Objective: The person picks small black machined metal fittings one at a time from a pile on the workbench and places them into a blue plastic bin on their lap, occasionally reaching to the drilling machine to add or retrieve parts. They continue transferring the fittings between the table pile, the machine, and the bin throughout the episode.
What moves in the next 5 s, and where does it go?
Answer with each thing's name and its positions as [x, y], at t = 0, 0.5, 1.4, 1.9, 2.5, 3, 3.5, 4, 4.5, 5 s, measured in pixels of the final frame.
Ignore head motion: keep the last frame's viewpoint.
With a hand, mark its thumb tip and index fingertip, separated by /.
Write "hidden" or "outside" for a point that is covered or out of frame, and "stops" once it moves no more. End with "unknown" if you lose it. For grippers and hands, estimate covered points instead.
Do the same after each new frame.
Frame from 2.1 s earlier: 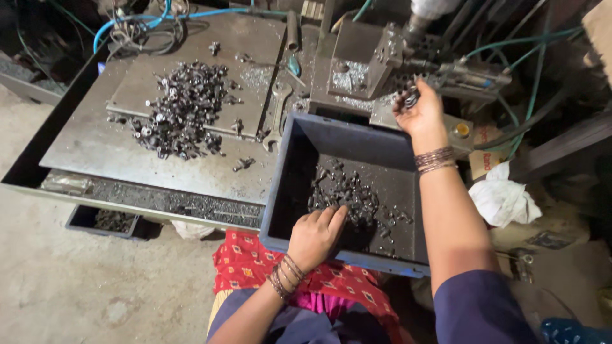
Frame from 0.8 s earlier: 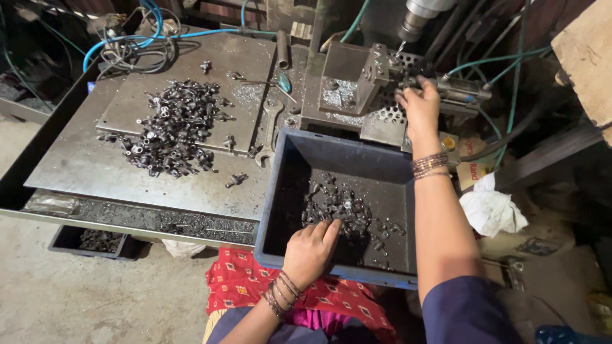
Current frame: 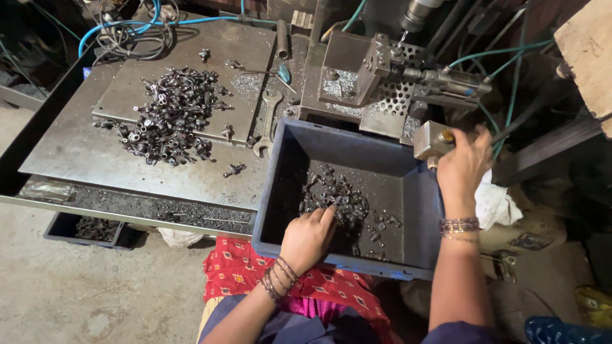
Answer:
small black metal fitting: hidden hidden [330, 229] [333, 224] [332, 221] [344, 217] [346, 218] [357, 218] [368, 210] [370, 214]
small black metal fitting: [234, 170] [234, 170] [234, 170] [223, 164] [229, 163] [236, 161] hidden hidden hidden hidden
small black metal fitting: [252, 140] [252, 140] [252, 140] [252, 140] [255, 141] [242, 150] hidden hidden hidden hidden
left hand: [332, 225]/[331, 208] [325, 225]/[328, 203] [321, 208]/[315, 190] [237, 168]/[232, 161] [253, 136]/[253, 137] [252, 153]/[241, 143] [318, 213]/[311, 198] [318, 216]/[310, 204] stops
right hand: [453, 148]/[450, 131] [440, 156]/[448, 133] [326, 235]/[332, 224] [334, 226]/[333, 219] [334, 225]/[334, 219] [341, 220]/[345, 211] [343, 223]/[345, 208] [350, 221]/[358, 207] [376, 214]/[375, 201] [376, 210]/[374, 199]

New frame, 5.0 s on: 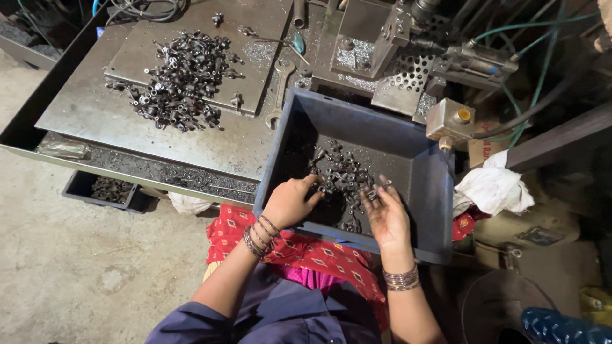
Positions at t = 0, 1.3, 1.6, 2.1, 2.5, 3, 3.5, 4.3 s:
small black metal fitting: [375, 192] [420, 97] [428, 43] [426, 50] [417, 40] stops
left hand: [321, 195]/[318, 182] [327, 197]/[325, 184] [328, 198]/[326, 184] [326, 197]/[324, 184] [323, 198]/[323, 187] [321, 192]/[321, 180] [328, 206]/[328, 180] [323, 208]/[315, 190]
right hand: [382, 190]/[381, 179] [414, 72]/[417, 79] [426, 47]/[431, 31] [426, 51]/[432, 42] [467, 133]/[464, 119] [448, 144]/[450, 120] [327, 192]/[325, 192] [327, 196]/[323, 192]

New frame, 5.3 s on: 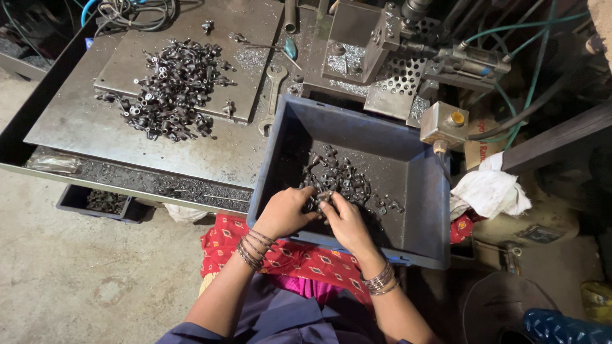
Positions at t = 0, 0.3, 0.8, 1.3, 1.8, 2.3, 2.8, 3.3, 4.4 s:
small black metal fitting: [323, 198] [324, 197] [323, 197] [322, 196] [322, 196] [322, 196] [400, 89] [409, 72] [410, 45]
right hand: [322, 203]/[320, 198] [322, 204]/[320, 198] [321, 203]/[320, 198] [321, 204]/[320, 197] [321, 203]/[319, 197] [322, 203]/[320, 196] [414, 73]/[402, 80] [421, 42]/[412, 55] [421, 74]/[437, 57]

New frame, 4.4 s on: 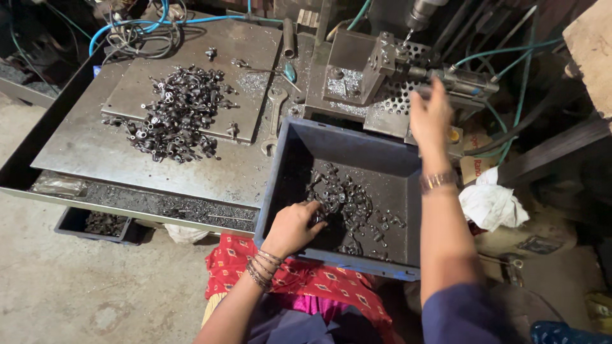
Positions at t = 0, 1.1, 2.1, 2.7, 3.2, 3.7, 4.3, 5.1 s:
small black metal fitting: hidden [318, 209] [337, 219] [322, 218] stops
left hand: [323, 226]/[318, 208] [322, 223]/[317, 193] [323, 219]/[322, 212] [323, 227]/[324, 217] [320, 219]/[322, 209] stops
right hand: [415, 94]/[429, 78] [379, 198]/[378, 178] [327, 223]/[334, 215] [327, 222]/[334, 217] [323, 224]/[327, 214] stops

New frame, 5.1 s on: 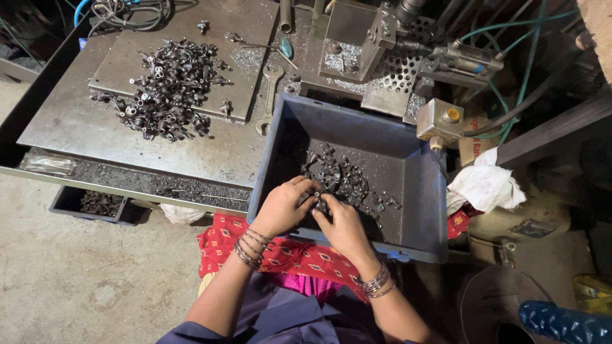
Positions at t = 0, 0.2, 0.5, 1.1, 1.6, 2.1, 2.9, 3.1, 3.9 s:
small black metal fitting: [405, 45] [405, 45] [405, 45] [405, 45] [402, 50] [358, 153] hidden hidden hidden
small black metal fitting: [318, 200] [319, 200] [319, 199] [399, 71] [397, 76] [413, 69] [403, 48] stops
left hand: [313, 200]/[316, 190] [314, 199]/[317, 190] [315, 200]/[316, 188] [314, 198]/[313, 187] [313, 198]/[311, 192] [314, 196]/[310, 192] [313, 197]/[310, 192] [314, 197]/[310, 191] [316, 192]/[306, 160]
right hand: [315, 211]/[321, 197] [316, 209]/[321, 197] [319, 206]/[322, 197] [413, 49]/[400, 57] [405, 42]/[401, 53] [403, 69]/[404, 74] [425, 74]/[433, 67] [442, 124]/[451, 115] [332, 194]/[334, 172]

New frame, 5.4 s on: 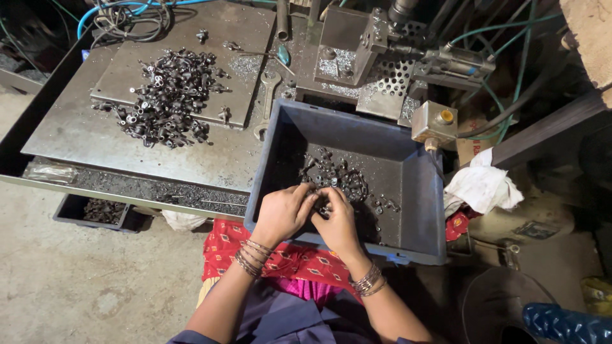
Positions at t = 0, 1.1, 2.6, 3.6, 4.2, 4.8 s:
small black metal fitting: [320, 201] [313, 196] [312, 195] [387, 71] [411, 66] [399, 51]
right hand: [312, 208]/[319, 194] [318, 202]/[316, 189] [315, 206]/[311, 194] [397, 38]/[389, 48] [408, 62]/[405, 51] [408, 36]/[400, 43]

